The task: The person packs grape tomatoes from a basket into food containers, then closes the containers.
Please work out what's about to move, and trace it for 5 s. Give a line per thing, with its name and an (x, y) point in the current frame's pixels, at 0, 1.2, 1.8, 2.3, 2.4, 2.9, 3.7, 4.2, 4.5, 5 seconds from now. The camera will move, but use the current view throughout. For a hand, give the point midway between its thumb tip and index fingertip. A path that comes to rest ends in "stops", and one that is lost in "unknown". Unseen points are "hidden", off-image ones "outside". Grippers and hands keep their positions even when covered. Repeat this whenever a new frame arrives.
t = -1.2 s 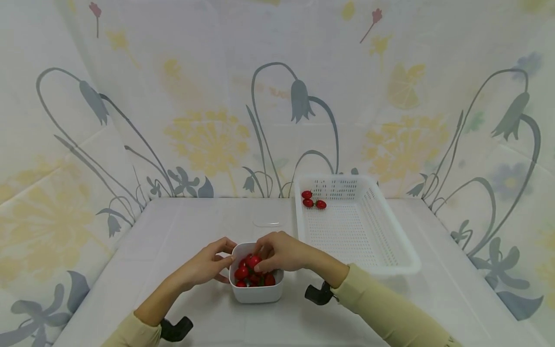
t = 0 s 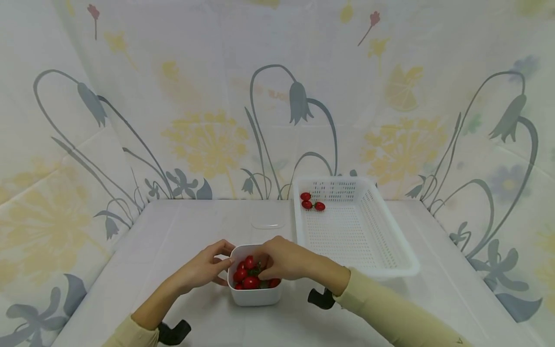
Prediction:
red grape tomato: (319, 206) (319, 206) (319, 206) (320, 207) (319, 209) (316, 218) (309, 222) (309, 224) (310, 224) (304, 229)
right hand: (258, 271) (307, 224) (323, 206) (322, 209) (322, 210) (318, 219) (311, 223) (312, 225) (313, 225) (306, 230)

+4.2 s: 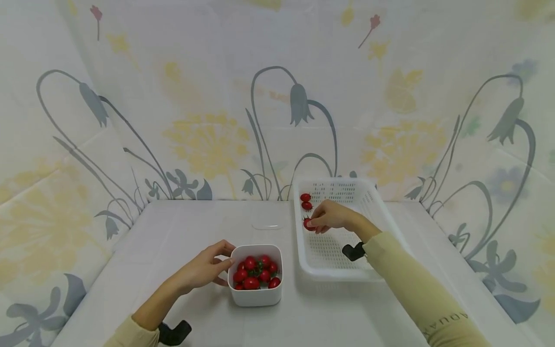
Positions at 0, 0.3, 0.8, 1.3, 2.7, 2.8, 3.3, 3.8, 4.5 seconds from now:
red grape tomato: (310, 225) (310, 225) (304, 230) (286, 245) (263, 278) stops
right hand: (312, 226) (313, 226) (306, 231) (289, 246) (262, 280) (263, 282) (280, 256) (304, 225) (315, 201)

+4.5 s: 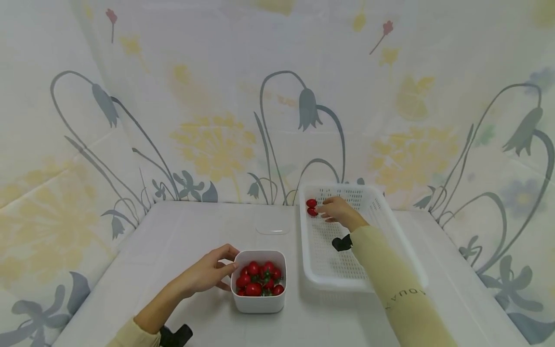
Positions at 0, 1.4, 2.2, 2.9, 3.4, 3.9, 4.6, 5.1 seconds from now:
red grape tomato: (311, 202) (311, 206) (313, 216) (299, 234) (281, 251) (270, 266) (262, 280) (263, 281)
right hand: (321, 206) (311, 206) (313, 215) (300, 235) (283, 252) (270, 268) (263, 284) (266, 281)

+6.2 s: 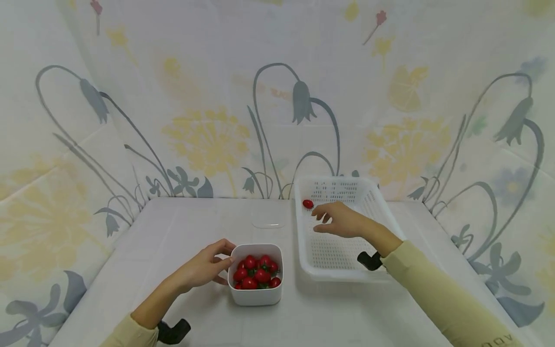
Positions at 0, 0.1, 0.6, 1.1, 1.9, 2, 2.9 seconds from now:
right hand: (315, 223) (319, 217) (322, 212) (314, 212) (308, 203) (308, 204) (310, 213)

